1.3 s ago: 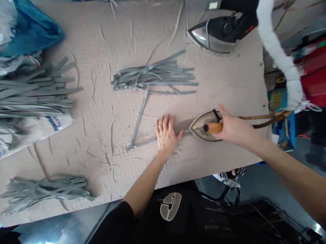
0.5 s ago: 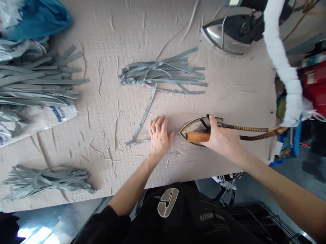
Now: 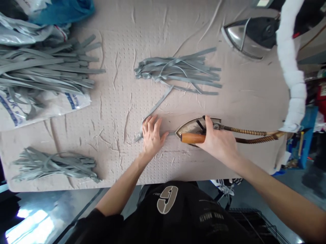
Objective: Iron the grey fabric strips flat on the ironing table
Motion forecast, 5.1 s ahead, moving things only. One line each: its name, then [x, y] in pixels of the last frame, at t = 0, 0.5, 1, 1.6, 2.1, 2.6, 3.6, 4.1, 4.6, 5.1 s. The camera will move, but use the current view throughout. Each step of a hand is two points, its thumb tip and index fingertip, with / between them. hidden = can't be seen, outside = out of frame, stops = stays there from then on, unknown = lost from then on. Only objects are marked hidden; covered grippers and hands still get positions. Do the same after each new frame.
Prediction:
steam iron with wooden handle: [196, 133] [181, 132] [170, 133] [174, 133] [163, 133] [195, 130] [238, 125] [241, 126] stops
grey fabric strip: [141, 136] [132, 134] [138, 137] [140, 136] [139, 133] [140, 137] [138, 135] [129, 154] [130, 162] [130, 145]
left hand: [167, 132]/[162, 118] [149, 134]/[145, 121] [142, 138]/[137, 132] [137, 138]/[140, 141] [136, 138]/[138, 141] [135, 139]/[136, 141] [138, 136]/[135, 133] [133, 156]/[134, 154] [120, 162]/[125, 168] [120, 148]/[119, 145]
right hand: [193, 140]/[208, 116] [176, 142]/[186, 116] [161, 141]/[171, 114] [167, 140]/[175, 113] [155, 140]/[162, 115] [195, 136]/[203, 121] [231, 120]/[238, 104] [124, 156]/[132, 153] [136, 162]/[145, 163] [192, 145]/[196, 150]

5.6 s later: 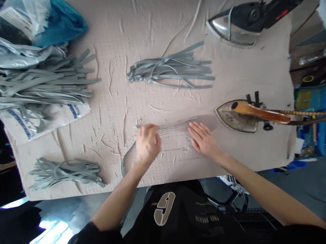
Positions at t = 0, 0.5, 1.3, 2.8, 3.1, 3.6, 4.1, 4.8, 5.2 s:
steam iron with wooden handle: [240, 115] [240, 115] [240, 115] [236, 112] [238, 114] [221, 124] [214, 123] [197, 125] [190, 126]
grey fabric strip: [143, 127] [143, 132] [144, 132] [147, 132] [146, 132] [146, 132] [146, 132] [145, 132] [142, 135]
left hand: [156, 134]/[159, 127] [142, 133]/[144, 131] [168, 140]/[174, 135] [191, 136]/[199, 125] [191, 135]/[199, 125] [191, 136]/[198, 126] [183, 139]/[187, 127] [162, 142]/[169, 133] [151, 143]/[157, 136]
right hand: [194, 140]/[187, 131] [188, 123]/[187, 124] [194, 137]/[189, 129] [233, 118]/[232, 104] [238, 114]/[259, 95] [226, 127]/[237, 103] [217, 129]/[228, 102] [194, 132]/[202, 105] [187, 133]/[194, 105]

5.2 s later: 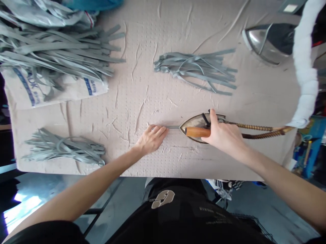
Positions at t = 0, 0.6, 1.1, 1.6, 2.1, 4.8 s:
steam iron with wooden handle: [202, 128] [186, 129] [180, 128] [176, 129] [198, 129] hidden
grey fabric strip: [154, 127] [160, 130] [156, 134] [155, 135] [154, 130] hidden
left hand: [161, 136]/[168, 131] [158, 129]/[158, 131] [152, 134]/[155, 135] [151, 133]/[152, 135] [146, 131]/[149, 133] unknown
right hand: [200, 134]/[213, 109] [183, 135]/[197, 107] [178, 135]/[189, 106] [174, 135]/[184, 108] [198, 135]/[205, 120] [79, 142]/[79, 145]

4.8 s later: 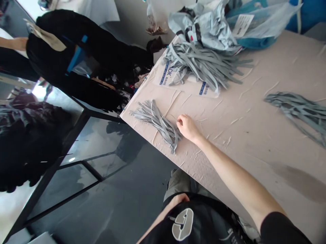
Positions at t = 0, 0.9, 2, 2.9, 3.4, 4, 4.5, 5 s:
steam iron with wooden handle: hidden outside outside outside outside outside [315, 194] [294, 176]
grey fabric strip: [177, 127] [254, 149] [254, 190] [243, 140] [250, 143] [240, 139] [236, 138] [234, 138]
right hand: [179, 122]/[178, 124] [297, 185]/[293, 188] [324, 240]/[311, 243] [279, 191]/[281, 177] [308, 201]/[304, 188] outside [320, 201]/outside [292, 179]/[321, 169]

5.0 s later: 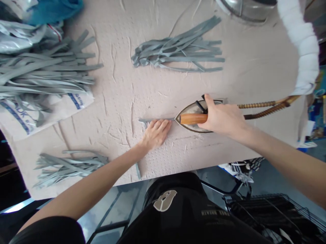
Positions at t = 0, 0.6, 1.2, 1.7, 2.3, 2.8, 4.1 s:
steam iron with wooden handle: [197, 117] [169, 120] [160, 121] [207, 108] [266, 90] stops
grey fabric strip: [146, 121] [148, 128] [144, 127] [147, 125] [206, 101] [172, 66] [148, 119]
left hand: [165, 131]/[172, 122] [145, 131]/[148, 131] [137, 128]/[140, 129] [144, 126]/[142, 120] [210, 102]/[211, 100] [172, 44]/[168, 40] [199, 104]/[196, 95]
right hand: [195, 121]/[207, 95] [169, 124]/[177, 93] [163, 122]/[166, 98] unknown

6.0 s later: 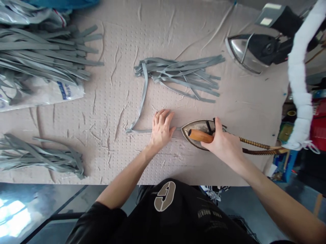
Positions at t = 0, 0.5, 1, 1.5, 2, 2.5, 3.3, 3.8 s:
steam iron with wooden handle: [201, 135] [192, 133] [174, 132] [154, 131] [153, 132] [146, 132] [172, 129] [231, 141]
grey fabric strip: [132, 129] [130, 130] [128, 125] [125, 123] [130, 127] [128, 125] [126, 129] [128, 126]
left hand: [174, 127]/[174, 113] [164, 127]/[164, 113] [148, 127]/[146, 114] [133, 128]/[131, 117] [129, 130]/[131, 131] [127, 129]/[131, 133] [126, 131]/[127, 134] [150, 130]/[151, 126]
right hand: [199, 140]/[217, 118] [194, 138]/[209, 115] [176, 138]/[188, 112] [158, 137]/[168, 109] [159, 135]/[169, 107] [153, 134]/[163, 106] [172, 128]/[183, 103] [234, 139]/[240, 132]

